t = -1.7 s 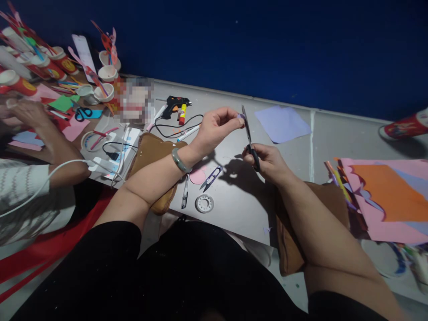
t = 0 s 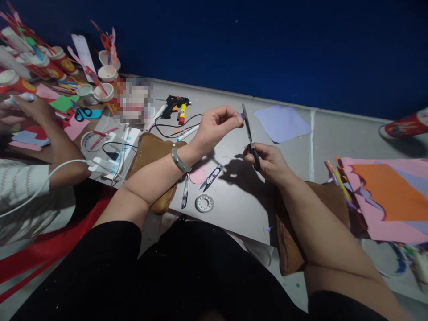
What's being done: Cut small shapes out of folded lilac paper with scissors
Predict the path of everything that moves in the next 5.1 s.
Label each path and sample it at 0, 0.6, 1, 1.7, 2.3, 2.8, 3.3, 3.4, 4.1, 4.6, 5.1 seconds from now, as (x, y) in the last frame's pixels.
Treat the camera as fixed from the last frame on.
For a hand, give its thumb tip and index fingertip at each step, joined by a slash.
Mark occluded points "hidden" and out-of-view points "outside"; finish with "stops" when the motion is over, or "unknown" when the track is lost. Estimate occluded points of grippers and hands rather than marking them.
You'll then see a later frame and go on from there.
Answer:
small folded lilac paper piece: (242, 115) (241, 115) (243, 120) (247, 125) (246, 125) (247, 125) (246, 124) (246, 124) (243, 124) (246, 122) (246, 121)
left hand: (248, 115)/(236, 122) (249, 112)/(235, 121) (251, 118)/(239, 125) (253, 126)/(241, 130) (254, 125)/(240, 130) (255, 127)/(239, 130) (255, 123)/(239, 129) (254, 122)/(239, 128) (248, 100)/(240, 127) (254, 121)/(239, 127) (252, 121)/(237, 126)

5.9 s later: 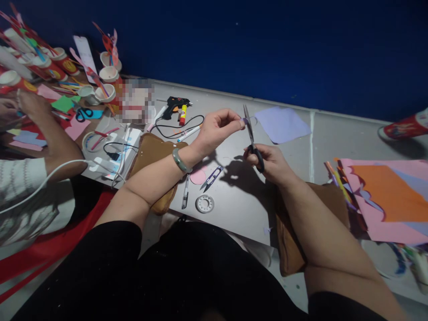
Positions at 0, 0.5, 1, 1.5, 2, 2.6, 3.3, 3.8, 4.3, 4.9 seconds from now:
black-handled scissors: (252, 141) (252, 141) (252, 141) (250, 141) (250, 142) (254, 144) (239, 160) (245, 159) (256, 148) (296, 124)
small folded lilac paper piece: (245, 121) (244, 119) (243, 119) (242, 118) (240, 117) (234, 123) hidden hidden hidden hidden
thin curled lilac paper strip: hidden (254, 120) (253, 120) (252, 121) (252, 121) (240, 131) (229, 140) (230, 142) (234, 131) (253, 198)
left hand: (254, 118)/(237, 124) (253, 117)/(236, 123) (247, 116)/(236, 122) (245, 115)/(235, 120) (242, 115)/(235, 120) (231, 121)/(231, 127) (216, 141)/(213, 144) (238, 127)/(232, 135) (235, 134)/(232, 127) (234, 180)/(252, 177)
right hand: (239, 155)/(248, 160) (238, 156)/(248, 161) (238, 156)/(248, 161) (238, 156)/(248, 161) (238, 155)/(248, 161) (244, 159)/(250, 163) (233, 174)/(246, 173) (247, 171)/(254, 178) (261, 160)/(254, 165) (295, 129)/(275, 144)

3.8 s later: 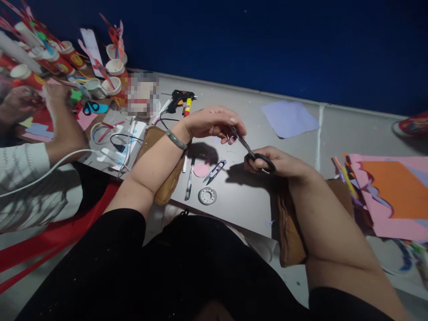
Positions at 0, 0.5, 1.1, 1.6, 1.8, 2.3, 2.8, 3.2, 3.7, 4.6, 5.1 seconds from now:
black-handled scissors: (250, 152) (261, 140) (304, 114) (294, 117) (285, 118) (275, 122) (261, 130) (260, 129) (273, 121) (258, 134) (258, 133)
small folded lilac paper piece: hidden hidden hidden hidden hidden (218, 136) (233, 138) (250, 140) (256, 134) (256, 113) (254, 115)
thin curled lilac paper strip: (235, 134) (239, 124) (257, 190) stops
left hand: (244, 118)/(237, 127) (241, 126)/(237, 120) (238, 173)/(256, 170) (211, 139)/(216, 138) (211, 139)/(215, 140) (212, 136)/(219, 134) (228, 137)/(229, 139) (246, 139)/(246, 140) (261, 137)/(249, 137) (257, 113)/(246, 120) (256, 115)/(245, 122)
right hand: (252, 162)/(258, 170) (266, 151)/(259, 158) (303, 119)/(281, 137) (296, 120)/(276, 138) (284, 124)/(270, 140) (259, 129)/(259, 140) (244, 139)/(253, 142) (243, 139)/(254, 144) (253, 132)/(260, 140) (241, 148)/(248, 151) (241, 148)/(250, 152)

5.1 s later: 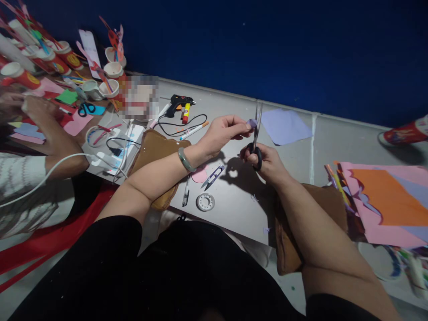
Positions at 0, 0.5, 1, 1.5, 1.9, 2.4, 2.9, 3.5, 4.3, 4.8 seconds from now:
small folded lilac paper piece: (252, 123) (252, 123) (252, 123) (251, 122) (250, 121) (249, 122) (248, 120) (247, 118) (246, 117) (244, 116)
left hand: (254, 123)/(243, 129) (254, 123)/(244, 130) (259, 120)/(243, 129) (258, 119)/(243, 127) (254, 118)/(242, 126) (255, 114)/(242, 125) (259, 116)/(243, 125) (256, 115)/(241, 123) (255, 114)/(241, 123) (251, 114)/(239, 121)

